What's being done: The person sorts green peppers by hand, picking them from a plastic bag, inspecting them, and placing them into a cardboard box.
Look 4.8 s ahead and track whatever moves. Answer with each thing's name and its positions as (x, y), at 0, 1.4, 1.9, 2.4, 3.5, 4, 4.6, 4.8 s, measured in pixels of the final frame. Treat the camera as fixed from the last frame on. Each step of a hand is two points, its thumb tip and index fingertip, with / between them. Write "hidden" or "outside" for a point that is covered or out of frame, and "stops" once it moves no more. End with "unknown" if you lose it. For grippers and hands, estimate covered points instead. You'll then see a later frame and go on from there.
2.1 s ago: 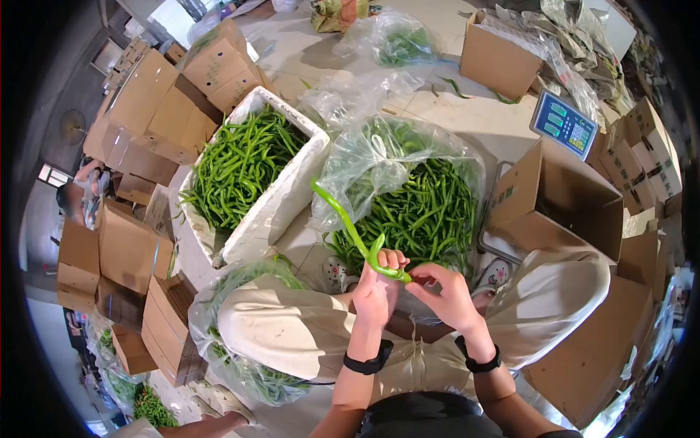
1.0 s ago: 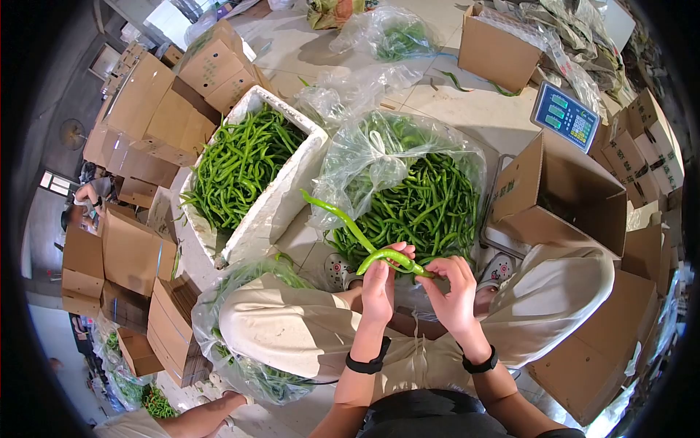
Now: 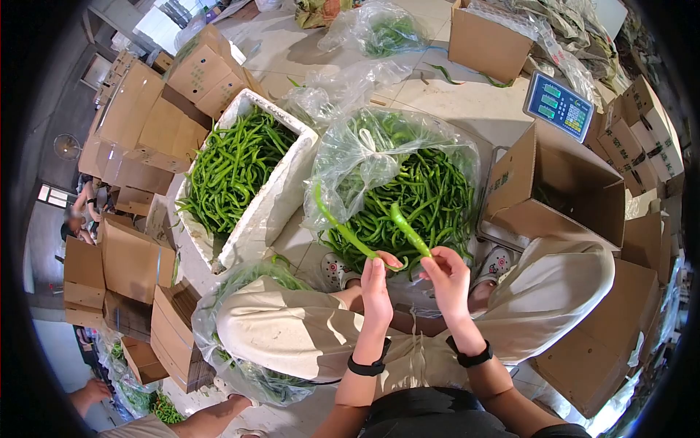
long green pepper: (341, 229) (559, 188) hidden hidden hidden hidden hidden hidden
curved green pepper: (410, 232) (588, 185) hidden hidden hidden hidden hidden hidden
left hand: (376, 259)/(390, 263) (441, 266)/(437, 251) (336, 239)/(330, 241) (349, 249)/(342, 249) (375, 249)/(378, 254) (378, 216)/(376, 222) (416, 257)/(414, 259) (424, 255)/(422, 261)
right hand: (426, 259)/(429, 253) (582, 198)/(582, 185) (528, 222)/(520, 211) (501, 226)/(493, 218) (471, 253)/(460, 251) (482, 266)/(471, 263) (472, 261)/(463, 257) (477, 261)/(468, 258)

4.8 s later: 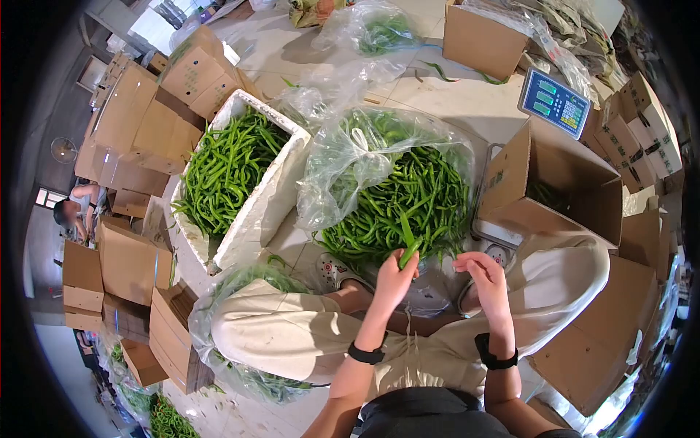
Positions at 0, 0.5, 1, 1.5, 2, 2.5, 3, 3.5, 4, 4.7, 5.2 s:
small bunch of green peppers: (408, 243) (231, 159) hidden hidden hidden hidden hidden hidden hidden hidden hidden
slender green pepper: hidden hidden hidden hidden (344, 247) (332, 239) (356, 250) (228, 154) hidden hidden hidden
left hand: (417, 255)/(415, 261) (238, 196)/(233, 198) (375, 264)/(371, 262) (364, 250)/(361, 253) (354, 249)/(348, 253) (339, 240)/(333, 244) (339, 233)/(332, 234) (212, 206)/(226, 196) (328, 241)/(329, 241) (332, 238)/(332, 243) (308, 216)/(312, 218)
right hand: (470, 262)/(461, 258) (469, 262)/(460, 259) (479, 266)/(470, 261) (466, 264)/(458, 260) (470, 269)/(461, 264) (472, 267)/(463, 262) (466, 267)/(457, 264) (461, 267)/(454, 263) (463, 264)/(456, 260) (462, 265)/(455, 262) (454, 269)/(448, 265)

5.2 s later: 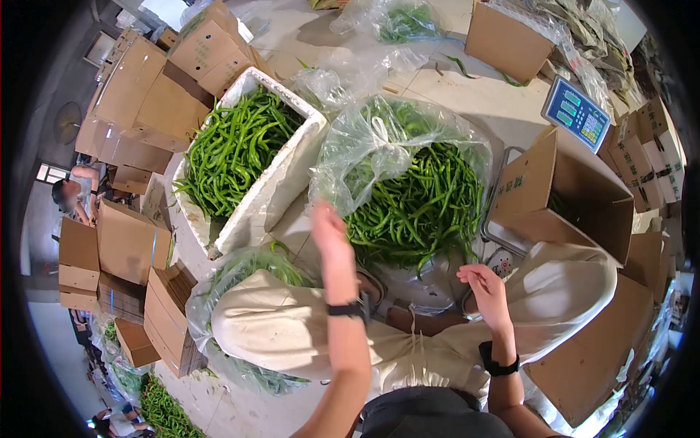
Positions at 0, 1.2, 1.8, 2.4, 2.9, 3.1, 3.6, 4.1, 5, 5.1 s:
arched green pepper: hidden (330, 232) (405, 226) (419, 215) hidden hidden hidden hidden hidden hidden
slightly curved green pepper: hidden hidden (420, 290) (421, 292) (400, 262) (429, 289) hidden hidden hidden hidden
left hand: (322, 207)/(326, 209) (338, 234)/(335, 238) (408, 261)/(418, 261) (407, 242)/(418, 239) (369, 218)/(381, 194) (402, 240)/(413, 210) (247, 192)/(273, 181) (351, 241)/(351, 241) (354, 228)/(347, 235) (354, 229)/(349, 236)
right hand: (472, 274)/(465, 270) (472, 276)/(467, 272) (483, 276)/(476, 270) (485, 276)/(475, 268) (468, 280)/(459, 273) (468, 278)/(456, 272) (486, 277)/(473, 273) stops

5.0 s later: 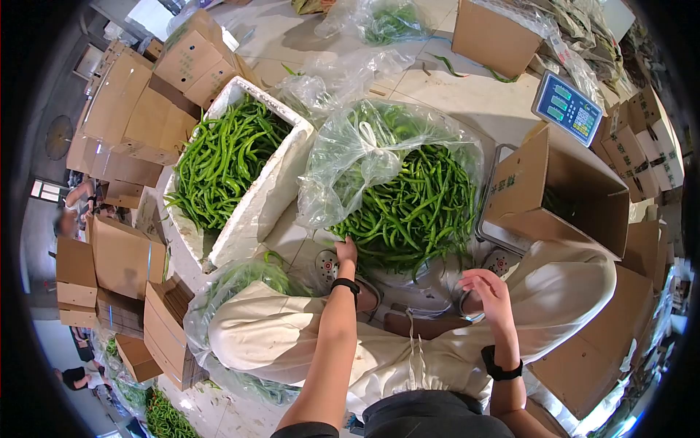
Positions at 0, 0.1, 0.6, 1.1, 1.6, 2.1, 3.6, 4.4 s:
long arched green pepper: hidden hidden (353, 248) (397, 272) (414, 259) (452, 276) hidden hidden
long-stemmed green pepper: hidden hidden hidden (409, 290) (428, 334) (438, 349) (445, 334) (441, 292)
left hand: (347, 235)/(341, 241) (347, 236)/(342, 243) (370, 248)/(358, 249) (372, 260)/(380, 262) (399, 303)/(401, 308) (422, 305)/(430, 316) (428, 300)/(429, 304) (402, 272)/(419, 293)
right hand: (476, 278)/(466, 274) (477, 280)/(467, 276) (478, 278)/(467, 275) (465, 291)/(465, 272) (485, 277)/(471, 271) (460, 284)/(444, 277) (543, 270)/(549, 251) (455, 308)/(442, 309)

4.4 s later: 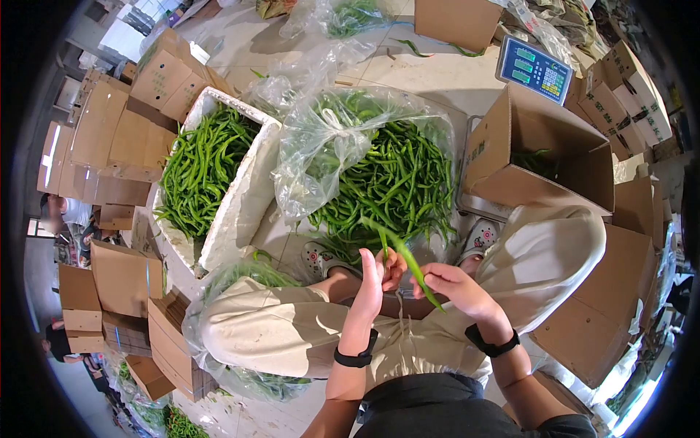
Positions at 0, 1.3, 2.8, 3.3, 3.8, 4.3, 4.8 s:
long-stemmed green pepper: (411, 263) (554, 204) hidden hidden hidden hidden hidden
left hand: (367, 245)/(389, 266) (303, 209)/(316, 207) (346, 208)/(347, 214) (345, 207)/(347, 206) (334, 218)/(342, 218) (353, 232)/(362, 237) (337, 230)/(328, 234)
right hand: (428, 277)/(416, 281) (560, 216)/(548, 198) (498, 237)/(486, 227) (494, 238)/(481, 231) (492, 245)/(480, 239) (467, 244)/(454, 240) (469, 250)/(457, 244)

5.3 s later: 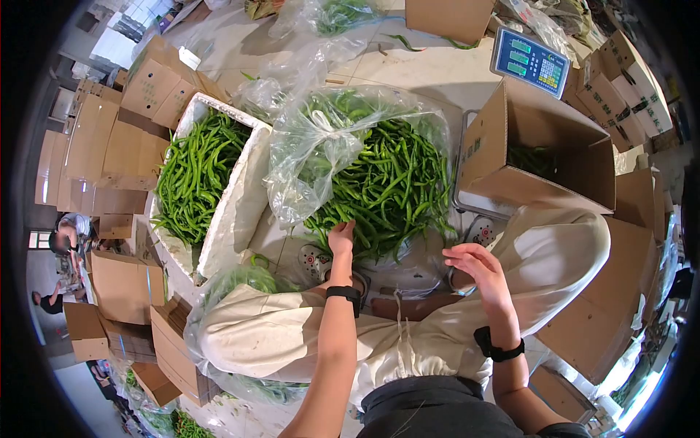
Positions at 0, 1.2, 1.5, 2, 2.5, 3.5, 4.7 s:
long wavy green pepper: hidden hidden hidden (370, 232) (360, 236) (353, 237) (380, 235)
hooked green pepper: hidden hidden hidden (422, 268) (423, 268) (413, 288) (407, 308)
left hand: (352, 219)/(350, 225) (332, 244)/(328, 248) (328, 241)/(330, 240) (389, 263)/(396, 256) (387, 270)/(393, 259) (382, 280)/(393, 261) (396, 264)/(404, 243)
right hand: (467, 254)/(455, 249) (469, 256)/(458, 251) (447, 258)/(434, 254) (432, 271)/(423, 258) (598, 405)/(623, 387) (578, 365)/(601, 342) (431, 275)/(425, 268)

